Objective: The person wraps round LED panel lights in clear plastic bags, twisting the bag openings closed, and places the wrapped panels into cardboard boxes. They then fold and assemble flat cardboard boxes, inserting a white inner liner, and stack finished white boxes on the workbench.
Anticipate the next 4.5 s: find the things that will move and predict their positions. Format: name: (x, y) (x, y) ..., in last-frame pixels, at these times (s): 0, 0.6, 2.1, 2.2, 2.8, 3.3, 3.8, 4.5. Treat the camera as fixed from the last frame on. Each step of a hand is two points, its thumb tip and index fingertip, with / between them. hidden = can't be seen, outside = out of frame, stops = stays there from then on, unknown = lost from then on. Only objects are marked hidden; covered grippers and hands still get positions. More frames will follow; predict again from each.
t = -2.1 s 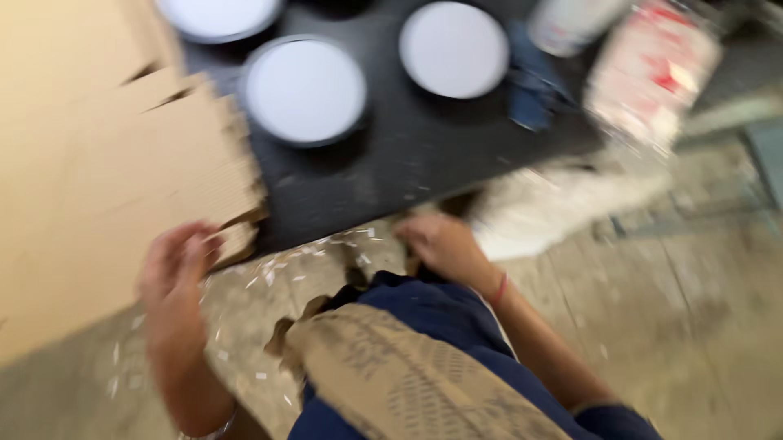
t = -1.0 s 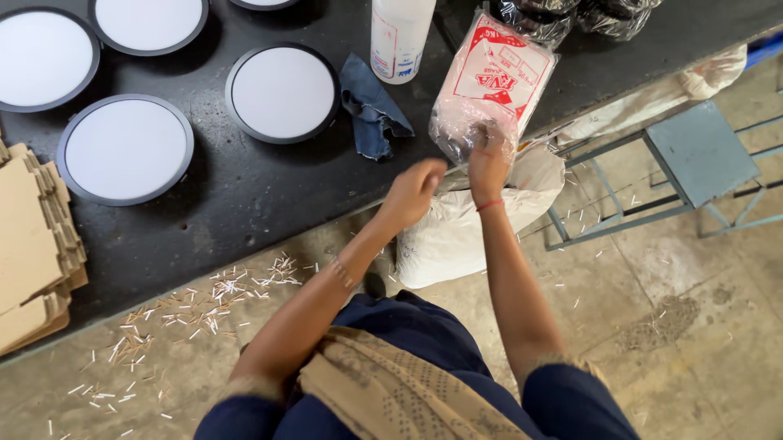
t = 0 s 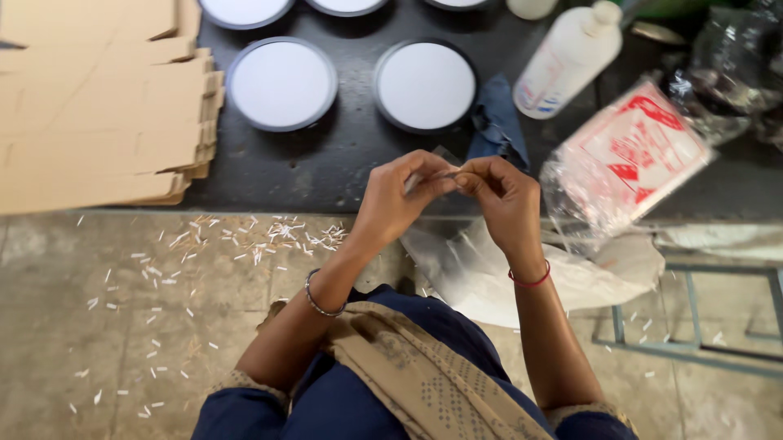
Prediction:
clear plastic bag: (455, 226) (363, 215) (259, 181) (241, 134) (129, 127) (97, 100) (101, 101) (48, 130)
left hand: (452, 185)/(445, 165) (310, 148)/(327, 172) (196, 162)/(208, 149) (209, 170)/(215, 156) (173, 182)/(184, 170) (127, 127)/(110, 100) (177, 133)/(172, 102) (132, 114)/(133, 113)
right hand: (465, 178)/(463, 173) (376, 166)/(375, 167) (284, 104)/(258, 105) (261, 67)/(236, 64) (184, 63)/(188, 61) (193, 123)/(173, 111) (137, 149)/(96, 90) (313, 151)/(306, 112)

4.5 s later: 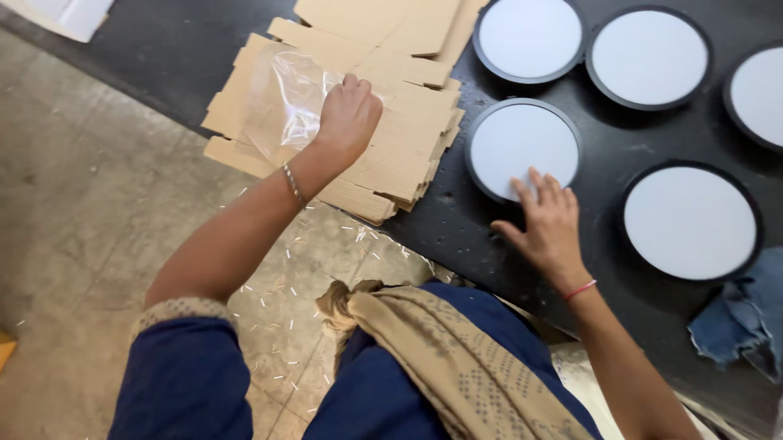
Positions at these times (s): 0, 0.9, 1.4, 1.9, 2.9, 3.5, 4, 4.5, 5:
round LED panel light with black rim: (524, 152) (473, 198) (454, 204) (470, 162) (445, 147) (416, 138) (407, 136) (393, 130) (412, 141)
clear plastic bag: (294, 104) (349, 133) (412, 123) (457, 123) (455, 126) (423, 138) (423, 140) (415, 140) (415, 138)
left hand: (360, 112)/(360, 110) (405, 144)/(442, 105) (468, 207)/(500, 183) (402, 161)/(403, 149) (541, 151)/(542, 147) (403, 215)/(428, 138) (427, 207)/(444, 198) (400, 211)/(420, 160) (442, 194)/(450, 185)
right hand: (505, 218)/(522, 180) (543, 198)/(525, 182) (522, 203)/(512, 164) (534, 184)/(537, 144) (516, 164)/(514, 152) (477, 153)/(480, 134) (479, 221)/(483, 205) (485, 224)/(461, 218) (516, 236)/(502, 232)

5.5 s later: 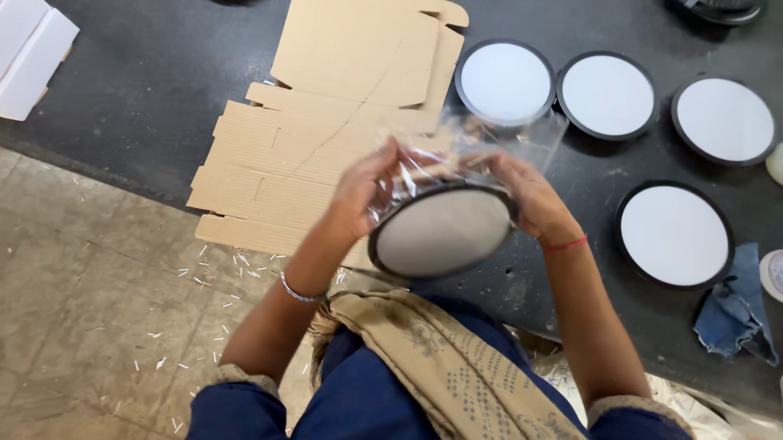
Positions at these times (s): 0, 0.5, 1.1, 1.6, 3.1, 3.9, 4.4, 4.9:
round LED panel light with black rim: (442, 227) (488, 262) (488, 263) (486, 263) (489, 267) (493, 266) (492, 247) (510, 202)
clear plastic bag: (453, 196) (489, 234) (491, 246) (488, 241) (495, 254) (497, 258) (498, 241) (507, 206)
left hand: (388, 138)/(427, 160) (448, 169)/(480, 176) (488, 214)/(499, 208) (481, 245)/(478, 170) (507, 240)/(501, 205) (504, 251)/(498, 234) (499, 196)/(495, 187) (537, 157)/(543, 142)
right hand: (496, 160)/(470, 167) (529, 236)/(506, 212) (523, 240)/(503, 220) (509, 242)/(496, 214) (509, 225)/(501, 213) (508, 234)/(505, 228) (516, 200)/(514, 193) (762, 424)/outside

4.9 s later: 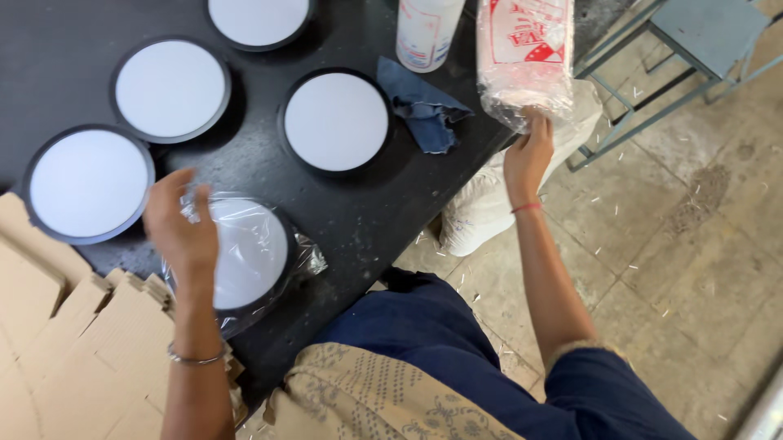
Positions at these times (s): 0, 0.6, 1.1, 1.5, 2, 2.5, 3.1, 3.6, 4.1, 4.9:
clear plastic bag: hidden hidden hidden hidden hidden (559, 154) (412, 175) (350, 227) (320, 303) (341, 365)
red-and-white printed packet of plastic bags: (526, 51) (524, 45) (523, 43) (527, 34) (522, 36) (513, 45) stops
left hand: (207, 189)/(192, 176) (495, 178)/(499, 168) (517, 146)/(528, 123) (509, 123)/(520, 100) (512, 118)/(513, 101) (514, 107)/(521, 83) (425, 125)/(422, 111) (311, 300)/(280, 291) (256, 299)/(263, 298) (188, 365)/(219, 399)
right hand: (526, 130)/(525, 107) (523, 100)/(524, 87) (526, 84)/(537, 64) (522, 78)/(528, 72) (527, 121)/(524, 116) (646, 128)/(635, 129) (435, 136)/(442, 109) (341, 154)/(341, 151) (303, 255)/(298, 256) (388, 289)/(393, 297)

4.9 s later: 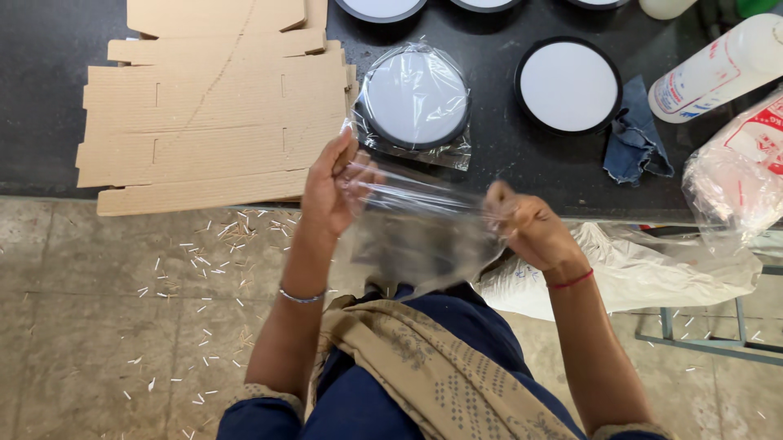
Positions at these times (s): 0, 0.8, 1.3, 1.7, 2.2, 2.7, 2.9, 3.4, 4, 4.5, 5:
round LED panel light with black rim: (569, 86) (569, 86) (569, 86) (596, 76) (558, 135) (564, 134) (552, 118) (527, 122) (511, 122) (522, 115) (562, 156)
clear plastic bag: (426, 232) (461, 89) (443, 104) (429, 107) (516, 73) (584, 68) (564, 84) (552, 99) (503, 120) (518, 111) (559, 119)
left hand: (346, 126)/(337, 167) (439, 63)/(465, 27) (452, 67)/(468, 50) (451, 61)/(477, 37) (563, 112)/(602, 85) (525, 120)/(537, 101) (535, 146)/(539, 141) (581, 122)/(595, 82) (565, 205)/(571, 186) (546, 164)/(564, 155) (543, 52)/(542, 60)
right hand: (510, 217)/(501, 230) (483, 146)/(471, 139) (546, 140)/(546, 106) (666, 48)/(653, 46) (613, 108)/(612, 81) (622, 131)/(613, 114) (608, 130)/(611, 119) (574, 135)/(567, 124) (562, 134)/(560, 130) (563, 138)/(560, 141) (609, 95)/(582, 97)

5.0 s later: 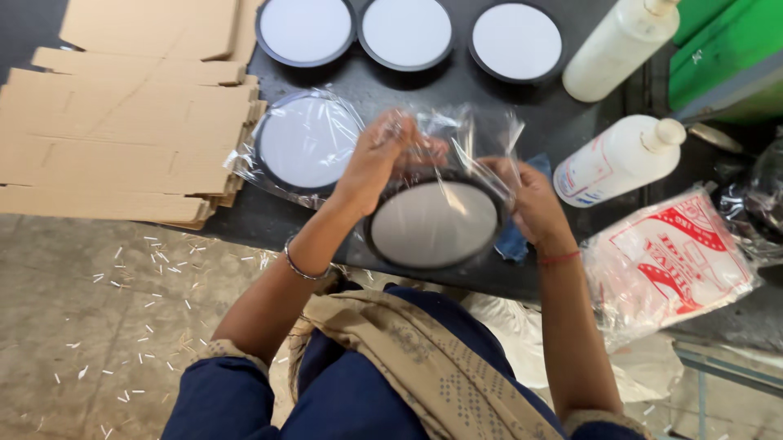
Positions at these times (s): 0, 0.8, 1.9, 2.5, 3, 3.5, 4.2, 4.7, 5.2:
round LED panel light with black rim: (310, 144) (310, 144) (310, 144) (310, 144) (310, 144) (309, 168) (464, 139) stops
round LED panel light with black rim: (434, 221) (416, 225) (425, 230) (410, 201) (312, 135) (321, 149) (481, 126) stops
clear plastic bag: (305, 148) (305, 148) (305, 148) (305, 148) (305, 148) (298, 190) (452, 153) (454, 145) (454, 145)
clear plastic bag: (443, 183) (411, 193) (430, 212) (406, 188) (308, 128) (322, 142) (484, 124) stops
red-and-white printed packet of plastic bags: (667, 263) (667, 263) (667, 263) (667, 263) (667, 263) (667, 263) (667, 263) (649, 259) (666, 265)
left hand: (408, 119)/(415, 126) (418, 133)/(423, 145) (449, 221)/(451, 194) (334, 134)/(328, 103) (273, 101)/(270, 98) (315, 133)/(297, 112) (450, 103)/(427, 78) (544, 310)/(561, 299) (560, 314)/(574, 307)
right hand: (503, 167)/(484, 164) (446, 190)/(435, 176) (451, 185)/(437, 182) (450, 194)/(442, 160) (326, 184)/(293, 169) (355, 188)/(380, 171) (508, 190)/(523, 182) (605, 279)/(614, 272) (572, 281)/(606, 274)

